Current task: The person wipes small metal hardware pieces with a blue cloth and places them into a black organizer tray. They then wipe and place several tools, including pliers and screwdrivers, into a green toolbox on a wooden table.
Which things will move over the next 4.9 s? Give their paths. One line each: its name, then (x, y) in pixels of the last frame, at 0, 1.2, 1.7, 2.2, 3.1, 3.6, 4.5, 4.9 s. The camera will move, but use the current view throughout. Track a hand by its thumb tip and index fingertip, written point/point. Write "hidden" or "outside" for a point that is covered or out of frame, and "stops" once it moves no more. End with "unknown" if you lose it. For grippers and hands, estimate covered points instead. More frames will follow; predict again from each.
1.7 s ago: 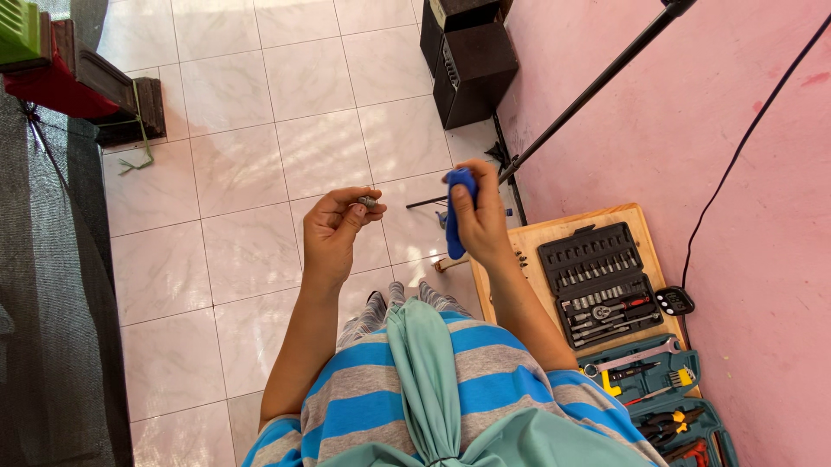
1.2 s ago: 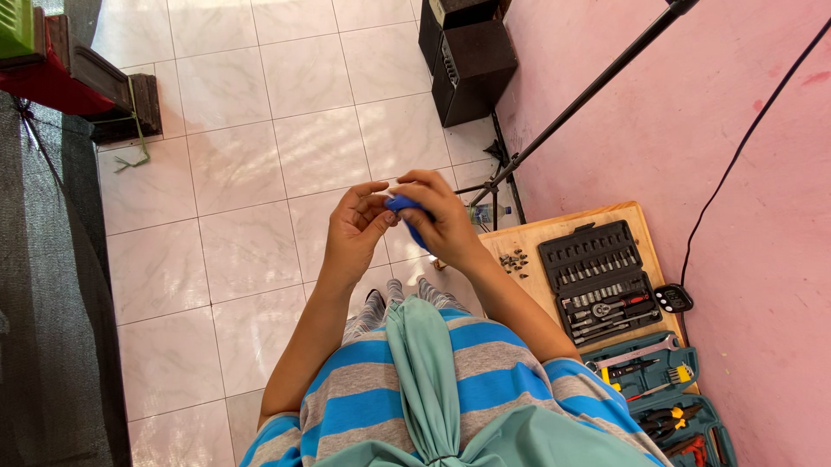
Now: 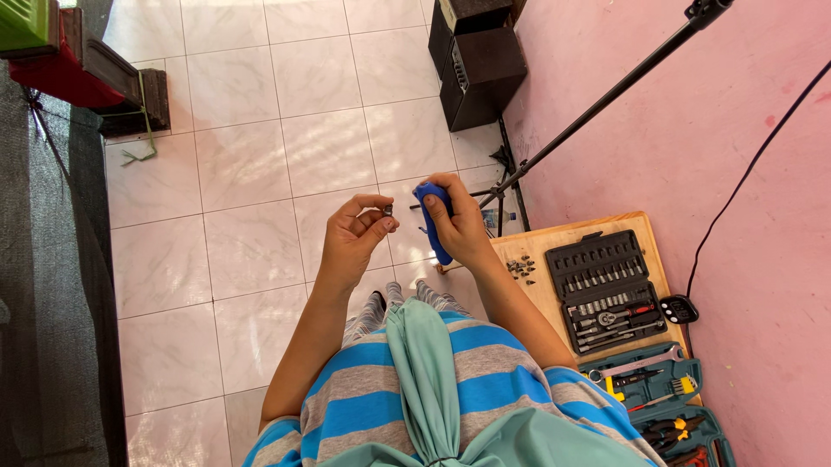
blue cloth: (434, 218) (416, 206) (410, 217) (402, 218) (417, 227) (407, 229) (399, 224) (399, 223)
left hand: (390, 220)/(391, 203) (380, 218)/(383, 206) (380, 223)/(377, 209) (375, 222)/(374, 211) (379, 219)/(371, 206) (367, 213)/(367, 205) (374, 220)/(370, 210) (375, 220)/(374, 208)
right hand: (426, 195)/(423, 185) (417, 204)/(407, 198) (397, 220)/(399, 210) (390, 221)/(393, 210) (404, 205)/(402, 195) (392, 208)/(389, 201) (385, 215)/(385, 205) (386, 214)/(384, 206)

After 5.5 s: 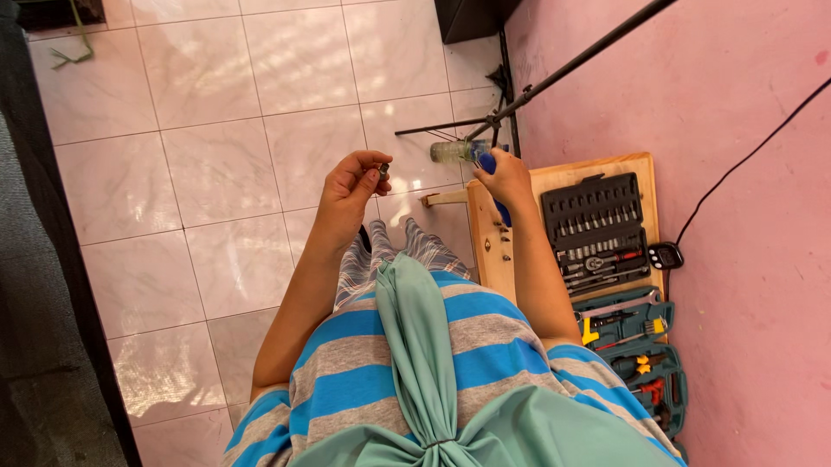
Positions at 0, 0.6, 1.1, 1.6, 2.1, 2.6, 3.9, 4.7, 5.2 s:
blue cloth: (492, 182) (537, 226) (536, 222) (474, 165) (428, 146) (425, 150) (406, 149) (405, 155) (415, 154)
small metal socket: (383, 169) (405, 173) (398, 166) (385, 160) (377, 157) (345, 135) (328, 140) (329, 144) (335, 144)
small metal socket: hidden hidden hidden (452, 150) (397, 143) (361, 132) stops
left hand: (376, 170)/(388, 161) (399, 172)/(409, 165) (393, 166)/(402, 159) (376, 150)/(386, 147) (381, 145)/(390, 146) (350, 134)/(358, 114) (347, 137)/(350, 119) (355, 139)/(354, 121) (353, 137)/(359, 123)
right hand: (472, 171)/(488, 159) (501, 197)/(495, 191) (502, 191)/(501, 190) (452, 162)/(462, 143) (399, 158)/(412, 126) (428, 121)/(423, 93) (396, 108)/(397, 99) (396, 115)/(389, 106) (408, 108)/(397, 99)

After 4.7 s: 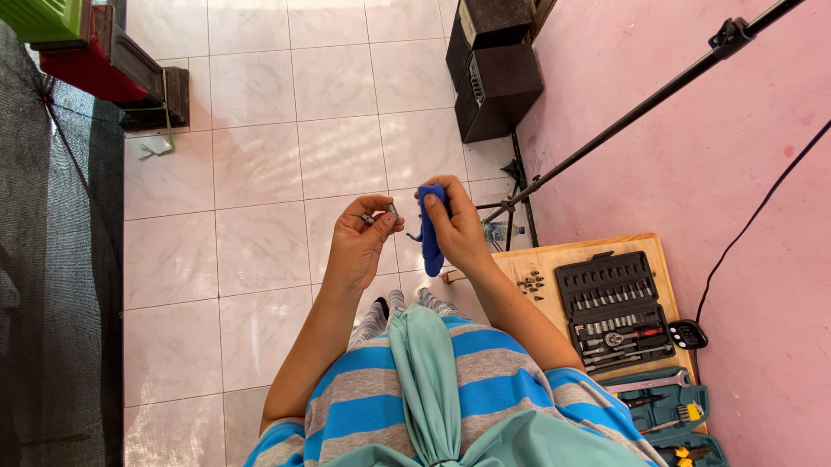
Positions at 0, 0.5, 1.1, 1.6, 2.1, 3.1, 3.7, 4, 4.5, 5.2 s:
blue cloth: (430, 228) (438, 228) (422, 236) (478, 219) (477, 215) (437, 236) (422, 251) (421, 250) (421, 252) (412, 228)
small metal socket: (392, 211) (396, 212) (397, 216) (398, 220) (393, 223) (373, 212) (386, 216) (386, 218) (392, 218) (378, 208)
left hand: (389, 215)/(389, 201) (387, 214)/(393, 203) (387, 216)/(393, 205) (390, 220)/(397, 214) (385, 217)/(387, 217) (365, 207)/(373, 201) (373, 213)/(375, 210) (376, 212)/(376, 211) (388, 215)/(391, 215) (369, 203)/(371, 201)
right hand: (424, 197)/(418, 191) (433, 192)/(425, 185) (411, 216)/(411, 205) (417, 223)/(410, 213) (408, 226)/(402, 216) (441, 193)/(429, 187) (397, 223)/(397, 216) (395, 224)/(401, 215) (399, 218)/(405, 211) (402, 221)/(404, 211)

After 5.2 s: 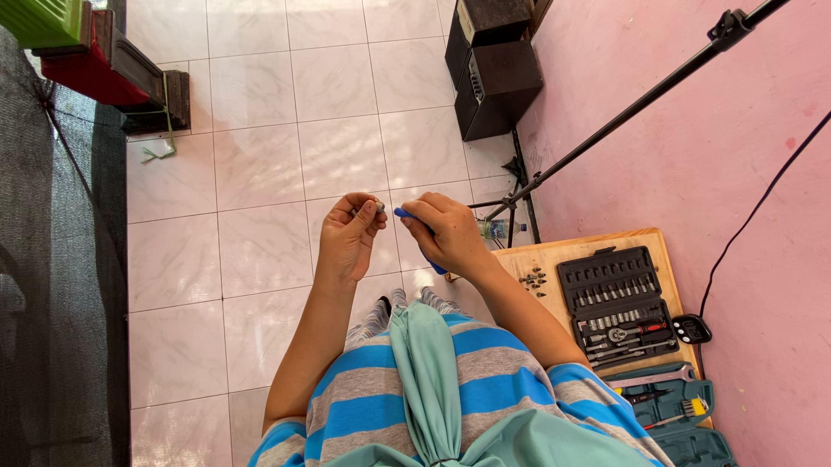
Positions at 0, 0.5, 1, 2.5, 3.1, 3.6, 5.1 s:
blue cloth: (413, 226) (407, 227) (419, 265) (415, 265) (420, 266) (413, 249) (569, 368)
small metal socket: hidden hidden (359, 217) (363, 219) (371, 214) (377, 211) (510, 278)
small metal socket: (379, 206) (385, 213) (386, 214) (389, 219) (384, 215) (383, 216) (508, 283)
left hand: (369, 202)/(371, 200) (376, 210)/(377, 206) (381, 212)/(380, 206) (385, 212)/(382, 209) (373, 208)/(383, 207) (363, 203)/(370, 201) (505, 270)/(520, 273)
right hand: (403, 219)/(404, 209) (394, 221)/(396, 214) (389, 222)/(387, 226) (391, 226)/(391, 224) (397, 223)/(390, 231) (386, 228)/(395, 216) (557, 335)/(560, 330)

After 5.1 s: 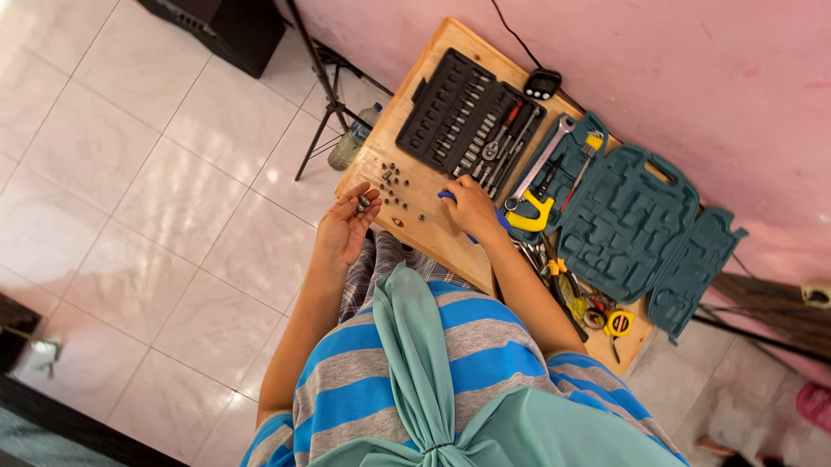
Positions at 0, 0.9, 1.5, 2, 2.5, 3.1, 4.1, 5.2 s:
blue cloth: (475, 215) (467, 196) stops
small metal socket: (362, 200) (386, 178) (438, 165) (460, 172) (477, 152) (492, 144) stops
small metal socket: (365, 205) (379, 186) (388, 143) (420, 152) (449, 139) (471, 134) (484, 132) (476, 129)
left hand: (351, 198)/(366, 187) (377, 176)/(392, 171) (383, 142)/(401, 129) (412, 150)/(426, 143) (441, 142)/(456, 129) (466, 137)/(475, 126) (477, 136)/(491, 124) (471, 135)/(482, 124)
right hand: (445, 200)/(445, 192) (388, 181)/(387, 166) (444, 170)/(443, 155) (463, 181)/(467, 163) (476, 161)/(483, 142) (489, 149)/(496, 133) (491, 144)/(497, 126) (501, 147)/(501, 129)

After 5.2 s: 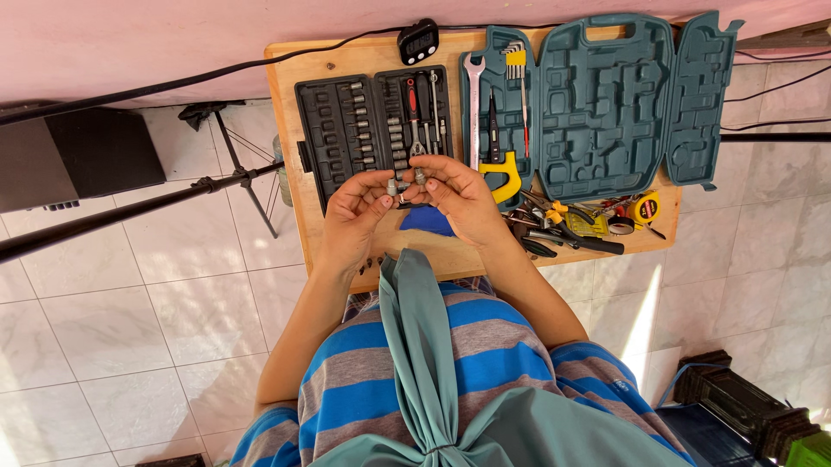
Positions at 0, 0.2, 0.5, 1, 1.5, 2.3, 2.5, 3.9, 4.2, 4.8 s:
small metal socket: (419, 176) (419, 176) (419, 174) (429, 125) (396, 114) stops
small metal socket: (391, 187) (391, 186) (389, 185) (353, 188) (343, 185) (347, 181) (343, 183) (404, 122) (392, 106) (393, 108)
left hand: (390, 197)/(392, 175) (391, 197)/(393, 174) (387, 195)/(388, 173) (351, 197)/(349, 175) (342, 196)/(339, 174) (346, 192)/(343, 170) (342, 193)/(340, 173) (345, 193)/(335, 171) (342, 196)/(332, 177) (343, 209)/(338, 192)
right hand: (428, 182)/(415, 161) (427, 181)/(415, 160) (430, 180)/(416, 159) (432, 127)/(430, 116) (399, 116)/(401, 110) (403, 116)/(392, 113) (400, 113)/(393, 113) (405, 120)/(404, 110) (397, 108)/(392, 98) (433, 134)/(432, 128)

